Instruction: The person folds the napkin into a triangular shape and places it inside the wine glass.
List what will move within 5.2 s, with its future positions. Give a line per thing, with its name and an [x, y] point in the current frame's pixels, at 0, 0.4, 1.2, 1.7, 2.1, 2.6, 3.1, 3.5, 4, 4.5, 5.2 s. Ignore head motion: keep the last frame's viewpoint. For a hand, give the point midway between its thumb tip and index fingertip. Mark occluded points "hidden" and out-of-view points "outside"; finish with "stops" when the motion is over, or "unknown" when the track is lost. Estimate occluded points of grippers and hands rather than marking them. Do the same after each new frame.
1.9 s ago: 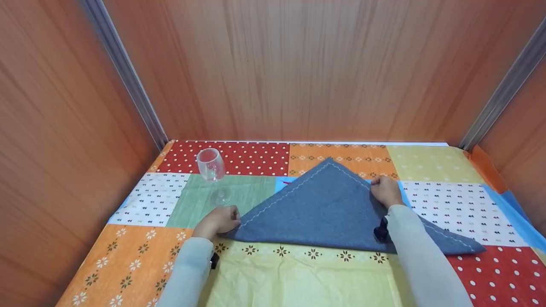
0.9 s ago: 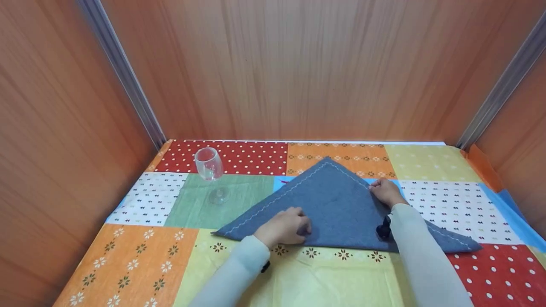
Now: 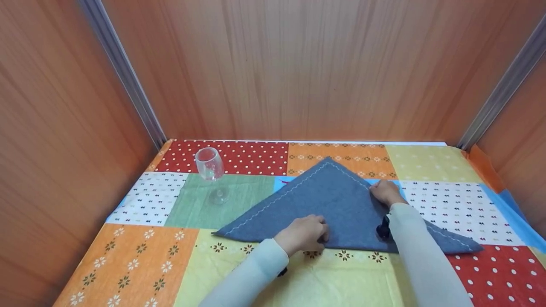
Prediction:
grey-blue cloth napkin: [336, 211] [335, 211] [341, 201] [342, 195] [342, 194] [342, 188] [342, 188] [341, 188] [339, 186] stops
left hand: [319, 246] [317, 247] [314, 227] [308, 215] [310, 216] [307, 204] [313, 208] [310, 203] [299, 193] [296, 194] [303, 199]
right hand: [372, 192] [372, 191] [377, 184] [384, 189] [385, 192] [385, 191] [390, 190] [388, 193] [382, 197] [375, 200] [373, 203]

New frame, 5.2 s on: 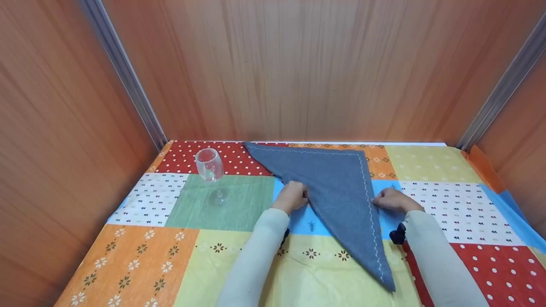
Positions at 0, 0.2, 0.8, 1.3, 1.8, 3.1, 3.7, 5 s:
grey-blue cloth napkin: [335, 187] [333, 187] [333, 187] [333, 187] [331, 190] [315, 192] stops
left hand: [303, 200] [301, 196] [319, 222] [323, 229] [310, 221] [289, 199] [295, 199] [295, 207]
right hand: [373, 203] [371, 206] [369, 201] [368, 201] [366, 206] [346, 222] [348, 213] [357, 189]

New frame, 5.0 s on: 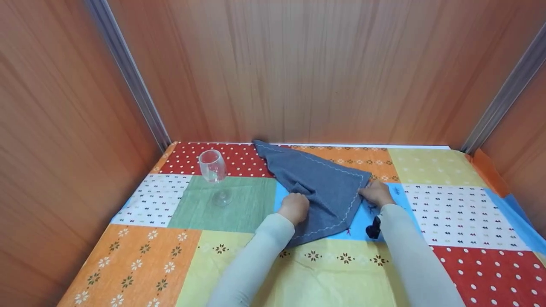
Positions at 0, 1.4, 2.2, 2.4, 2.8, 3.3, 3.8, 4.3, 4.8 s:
grey-blue cloth napkin: [318, 194] [322, 198] [323, 197] [322, 198] [324, 198] [328, 200] stops
right hand: [359, 192] [367, 218] [372, 191] [372, 193] [374, 201] [383, 216] [385, 221] [380, 214] [374, 202]

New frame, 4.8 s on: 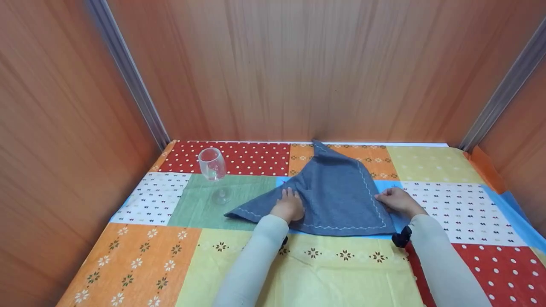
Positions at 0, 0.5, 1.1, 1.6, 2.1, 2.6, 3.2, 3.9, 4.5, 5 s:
right hand: [373, 199] [377, 210] [380, 221] [381, 221] [381, 202] [384, 210] [382, 219] [382, 206] [387, 213] [386, 220]

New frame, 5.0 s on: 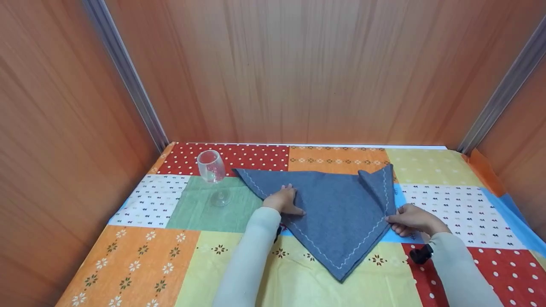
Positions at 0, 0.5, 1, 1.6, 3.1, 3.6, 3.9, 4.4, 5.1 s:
right hand: [385, 222] [388, 200] [396, 197] [394, 211] [390, 211] [390, 211] [387, 211] stops

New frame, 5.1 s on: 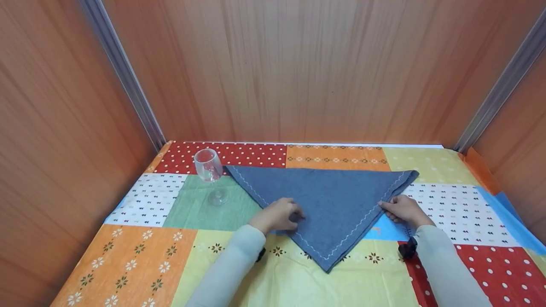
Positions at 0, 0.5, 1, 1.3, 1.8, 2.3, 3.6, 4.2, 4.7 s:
left hand: [296, 222] [309, 255] [309, 253] [310, 252] [309, 250] [312, 249] [316, 252] [319, 260] [318, 257]
right hand: [380, 208] [380, 207] [380, 209] [370, 221] [344, 246] [332, 261] [327, 254] [323, 252] [325, 257]

